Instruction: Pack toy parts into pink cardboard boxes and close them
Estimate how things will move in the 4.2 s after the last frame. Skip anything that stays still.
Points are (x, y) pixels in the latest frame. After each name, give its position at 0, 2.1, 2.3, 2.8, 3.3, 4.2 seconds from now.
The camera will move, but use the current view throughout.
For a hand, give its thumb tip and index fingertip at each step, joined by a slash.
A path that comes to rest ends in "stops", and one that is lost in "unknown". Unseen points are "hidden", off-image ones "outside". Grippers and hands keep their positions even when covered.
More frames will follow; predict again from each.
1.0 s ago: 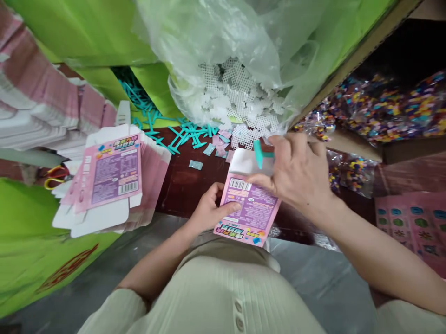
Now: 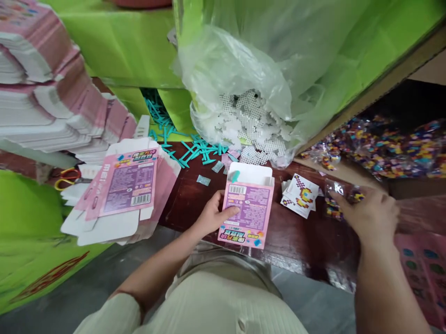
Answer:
pink cardboard toy box: (246, 210) (238, 228) (233, 238) (229, 234) (236, 231) (242, 226)
bag of colourful beads: (337, 199) (294, 202) (273, 232) (259, 220) (293, 197) hidden
white plastic pegboard: hidden (298, 173) (264, 203) (260, 177) (281, 206) hidden
left hand: (240, 207)/(233, 196) (228, 227)/(226, 211) (228, 234)/(226, 220) (222, 224)/(221, 216) (224, 236)/(222, 220) (230, 231)/(214, 191)
right hand: (331, 188)/(336, 184) (320, 169)/(288, 157) (265, 180)/(259, 166) (272, 189)/(272, 189) (297, 210)/(283, 184) (269, 224)/(275, 198)

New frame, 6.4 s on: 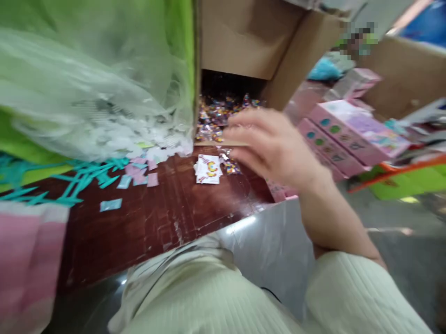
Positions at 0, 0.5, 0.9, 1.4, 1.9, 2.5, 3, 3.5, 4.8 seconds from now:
pink cardboard toy box: hidden outside outside (163, 224) (167, 226) (171, 225) (160, 211) (151, 229) (130, 241)
right hand: (239, 145)/(229, 130) (110, 220)/(96, 214) (70, 233)/outside (168, 204)/(168, 177) (179, 200)/(169, 188) (172, 195)/(176, 194) (198, 175)/(192, 162) unknown

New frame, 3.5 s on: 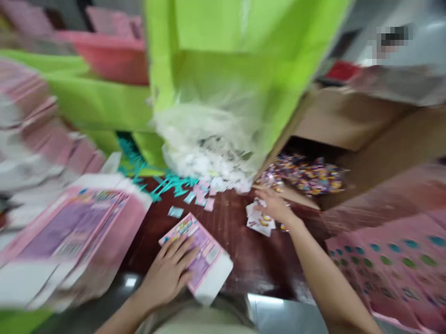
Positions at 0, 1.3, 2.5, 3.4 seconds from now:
pink cardboard toy box: (197, 253) (177, 258) (224, 251) (194, 241)
teal plastic toy hammer: hidden (180, 202) (249, 202) hidden
white pattern card: (261, 219) (261, 219) (235, 218) hidden
left hand: (190, 270)/(199, 253) (189, 255)/(185, 233) (219, 238)/(212, 228) (189, 231)/(183, 226)

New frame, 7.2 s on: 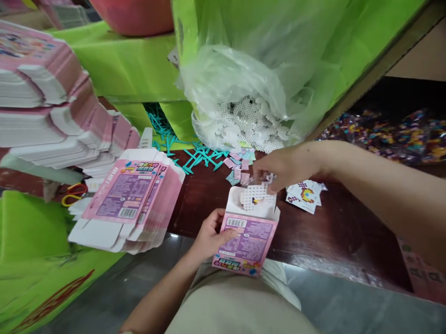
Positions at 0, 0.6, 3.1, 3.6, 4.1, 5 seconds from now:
pink cardboard toy box: (245, 238) (247, 224) hidden hidden hidden hidden
pink cardboard toy box: (124, 195) (124, 195) hidden (206, 207) (208, 208) (242, 227)
left hand: (237, 231)/(230, 218) (237, 221)/(228, 202) unknown
right hand: (265, 185)/(259, 174) (265, 211)/(265, 187) unknown

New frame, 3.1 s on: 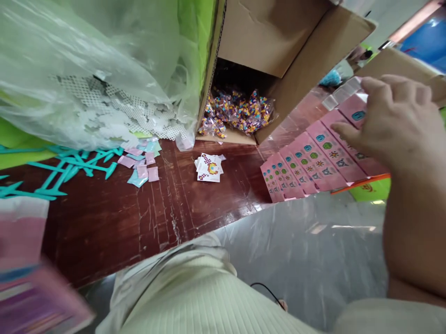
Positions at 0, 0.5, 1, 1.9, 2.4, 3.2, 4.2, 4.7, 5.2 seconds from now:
pink cardboard toy box: hidden (126, 226) (129, 224) (149, 225) (148, 225) (138, 230) (128, 238) (136, 231) (141, 228)
right hand: (339, 105)/(348, 94) (274, 179)/(282, 168) (261, 182)/(268, 178) (169, 202)/(165, 177) (170, 199)/(160, 191) (158, 204)/(154, 196) (144, 206)/(138, 208) (155, 178)/(155, 168) (111, 179)/(104, 171)

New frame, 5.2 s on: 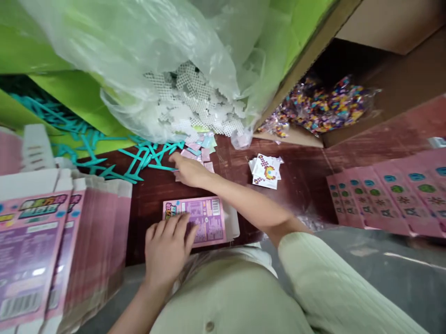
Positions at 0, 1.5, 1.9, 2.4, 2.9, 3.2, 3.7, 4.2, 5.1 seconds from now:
pink cardboard toy box: (199, 222) (199, 223) (198, 229) (240, 231) (206, 222) (201, 222) (185, 238) (185, 240) (199, 231)
teal plastic toy hammer: (163, 168) hidden (334, 131) (249, 186) hidden hidden hidden hidden hidden
white pattern card: (267, 171) hidden (301, 131) (240, 183) hidden hidden hidden hidden hidden
bag of colourful beads: hidden hidden hidden hidden hidden (296, 110) (226, 179) (204, 132) (214, 145)
left hand: (193, 225)/(187, 215) (209, 226)/(210, 193) (199, 214)/(192, 201) (242, 218)/(225, 203) (197, 211)/(184, 205) (193, 212)/(180, 205) (175, 230)/(164, 224) (174, 233)/(165, 226) (189, 225)/(180, 214)

